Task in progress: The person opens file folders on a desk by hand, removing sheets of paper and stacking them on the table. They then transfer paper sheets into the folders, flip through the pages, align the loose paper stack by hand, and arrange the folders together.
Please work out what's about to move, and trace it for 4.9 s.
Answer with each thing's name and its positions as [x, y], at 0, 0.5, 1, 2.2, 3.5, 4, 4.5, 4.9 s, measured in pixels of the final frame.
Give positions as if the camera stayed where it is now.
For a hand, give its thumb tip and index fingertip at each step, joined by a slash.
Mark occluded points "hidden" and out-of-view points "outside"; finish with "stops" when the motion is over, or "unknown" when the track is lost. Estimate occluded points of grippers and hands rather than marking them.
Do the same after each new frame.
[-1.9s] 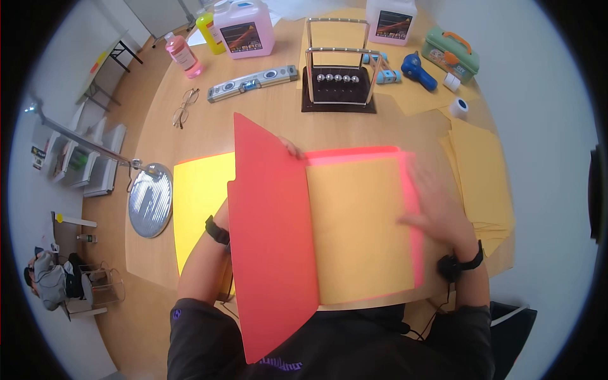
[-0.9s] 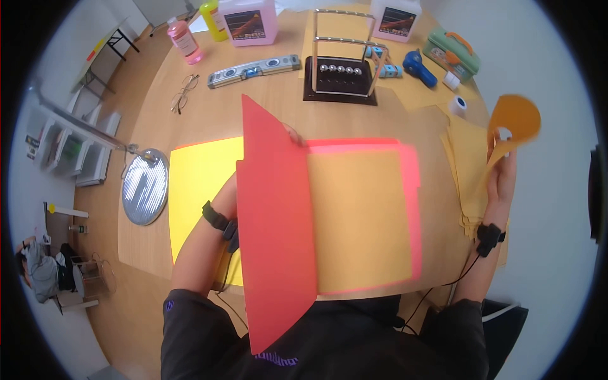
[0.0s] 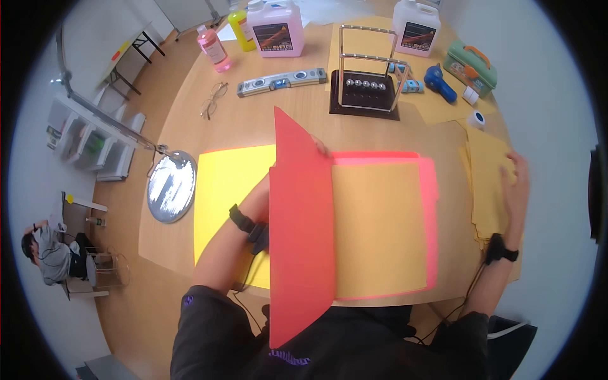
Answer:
yellow paper sheet: [380, 231] [383, 229] [386, 226] [487, 186] [486, 183] hidden hidden hidden
yellow paper sheet: hidden hidden hidden [381, 229] [381, 228] [448, 177] [491, 185] [491, 195]
left hand: [313, 155]/[322, 156] [296, 144]/[313, 153] [284, 139]/[309, 156] [284, 131]/[311, 152] [295, 148]/[310, 152] [297, 152]/[308, 155] [301, 151]/[312, 155] [305, 147]/[315, 156]
right hand: [503, 171]/[506, 156] [406, 219]/[409, 177] [413, 213]/[415, 175] [509, 174]/[515, 164] [408, 221]/[409, 188] [475, 177]/[482, 146] [507, 195]/[513, 168] [511, 193]/[513, 169]

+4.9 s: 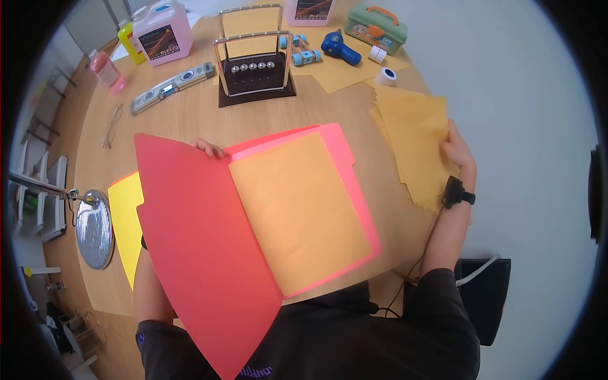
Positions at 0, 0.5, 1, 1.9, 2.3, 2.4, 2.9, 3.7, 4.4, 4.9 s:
red file folder: [247, 233] [249, 233] [246, 234] [250, 229] [248, 229] [249, 230] [238, 225] [157, 238] stops
yellow paper sheet: [301, 214] [301, 214] [305, 208] [411, 142] [412, 142] [412, 142] hidden hidden hidden hidden
stack of yellow paper: [413, 157] [413, 157] [413, 157] [413, 157] [413, 157] [413, 157] [412, 144] [416, 147] [419, 169] [419, 163]
left hand: [194, 152]/[207, 157] [190, 161]/[201, 160] [193, 157]/[205, 162] [191, 160]/[203, 157] [187, 156]/[204, 157] [189, 157]/[205, 157] [160, 140]/[174, 149] [141, 174]/[122, 165] [396, 130]/[379, 132] [390, 127]/[378, 127]
right hand: [441, 141]/[438, 117] [351, 174]/[352, 128] [333, 191]/[324, 160] [434, 133]/[444, 115] [410, 125]/[425, 106] [418, 125]/[436, 108] [421, 135]/[441, 123] [427, 138]/[443, 121] [424, 132]/[432, 134] [419, 135]/[424, 123]

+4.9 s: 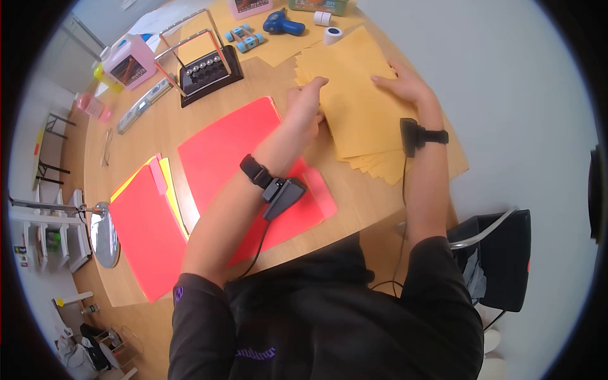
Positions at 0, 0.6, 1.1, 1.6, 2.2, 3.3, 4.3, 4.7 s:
stack of yellow paper: [359, 103] [354, 105] [347, 99] [348, 102] [348, 71] [214, 116] [226, 124] [198, 113]
left hand: [325, 78]/[321, 83] [330, 84]/[317, 90] [329, 91]/[313, 94] [331, 93]/[314, 97] [318, 79]/[301, 88] [175, 153]/[156, 113] [183, 150]/[182, 135] [166, 148]/[161, 134]
right hand: [374, 80]/[382, 69] [371, 83]/[375, 75] [372, 78]/[379, 72] [370, 78]/[377, 69] [384, 67]/[381, 49] [229, 93]/[202, 85] [300, 123]/[302, 99] [279, 102]/[281, 74]

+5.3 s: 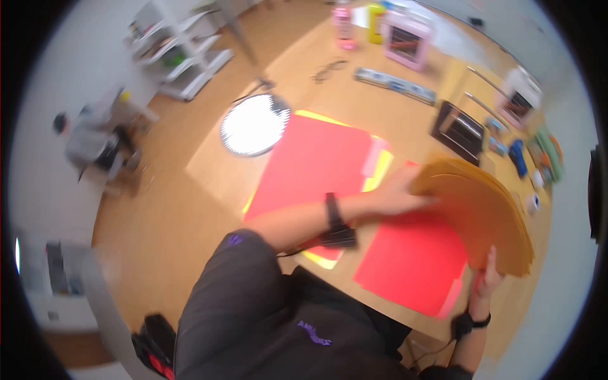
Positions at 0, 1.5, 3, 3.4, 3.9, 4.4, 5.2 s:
red file folder: [413, 256] [413, 256] [430, 237] [387, 224] stops
stack of yellow paper: [480, 214] [495, 240] [517, 293] stops
yellow paper sheet: hidden hidden hidden [429, 243] [435, 243] [503, 244] [510, 288]
left hand: [435, 197]/[442, 172] [430, 187]/[434, 183] [422, 185]/[424, 164] [414, 151]/[417, 156] [409, 142]/[411, 156] [414, 149]/[416, 156] [414, 154]/[416, 159]
right hand: [491, 253]/[503, 240] [509, 281]/[515, 269] [475, 241]/[478, 223] [459, 242]/[478, 218] [454, 246]/[467, 227] [527, 257]/[544, 238] [527, 282]/[544, 270]

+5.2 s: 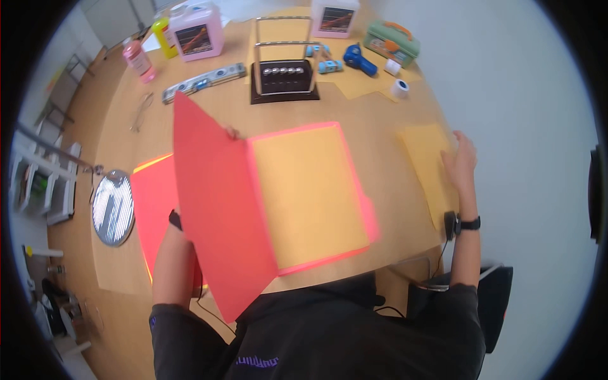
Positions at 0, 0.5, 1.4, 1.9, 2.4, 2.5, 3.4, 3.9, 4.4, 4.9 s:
yellow paper sheet: [309, 197] [309, 197] [342, 161] [442, 172] [438, 171] [438, 171] [438, 171] [438, 171] hidden hidden
yellow paper sheet: hidden hidden [271, 207] [271, 207] [271, 207] [271, 207] [311, 186] [332, 176] [435, 174] [431, 173]
right hand: [443, 154]/[453, 133] [331, 196]/[337, 151] [381, 158]/[386, 127] [460, 167]/[459, 155] [358, 182]/[354, 151] [340, 181]/[339, 148] [338, 173]/[338, 156] [379, 154]/[374, 144] [456, 164]/[454, 153] [452, 162]/[451, 147]

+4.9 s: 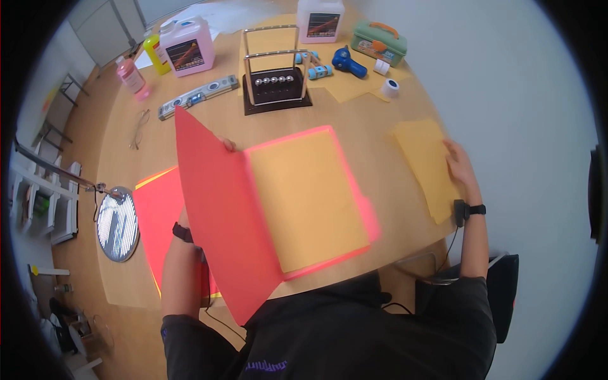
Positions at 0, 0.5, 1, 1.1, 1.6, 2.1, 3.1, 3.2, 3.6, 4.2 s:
yellow paper sheet: [310, 201] [310, 201] [303, 193] [304, 195] [306, 192] [312, 188] [317, 193] stops
right hand: [448, 156]/[446, 141] [332, 189]/[331, 144] [330, 191]/[336, 149] [330, 190]/[333, 152] [342, 176]/[337, 159] [346, 167]/[344, 143] [342, 174]/[348, 147] [341, 176]/[346, 150] [342, 178]/[343, 160] [345, 171]/[344, 159]

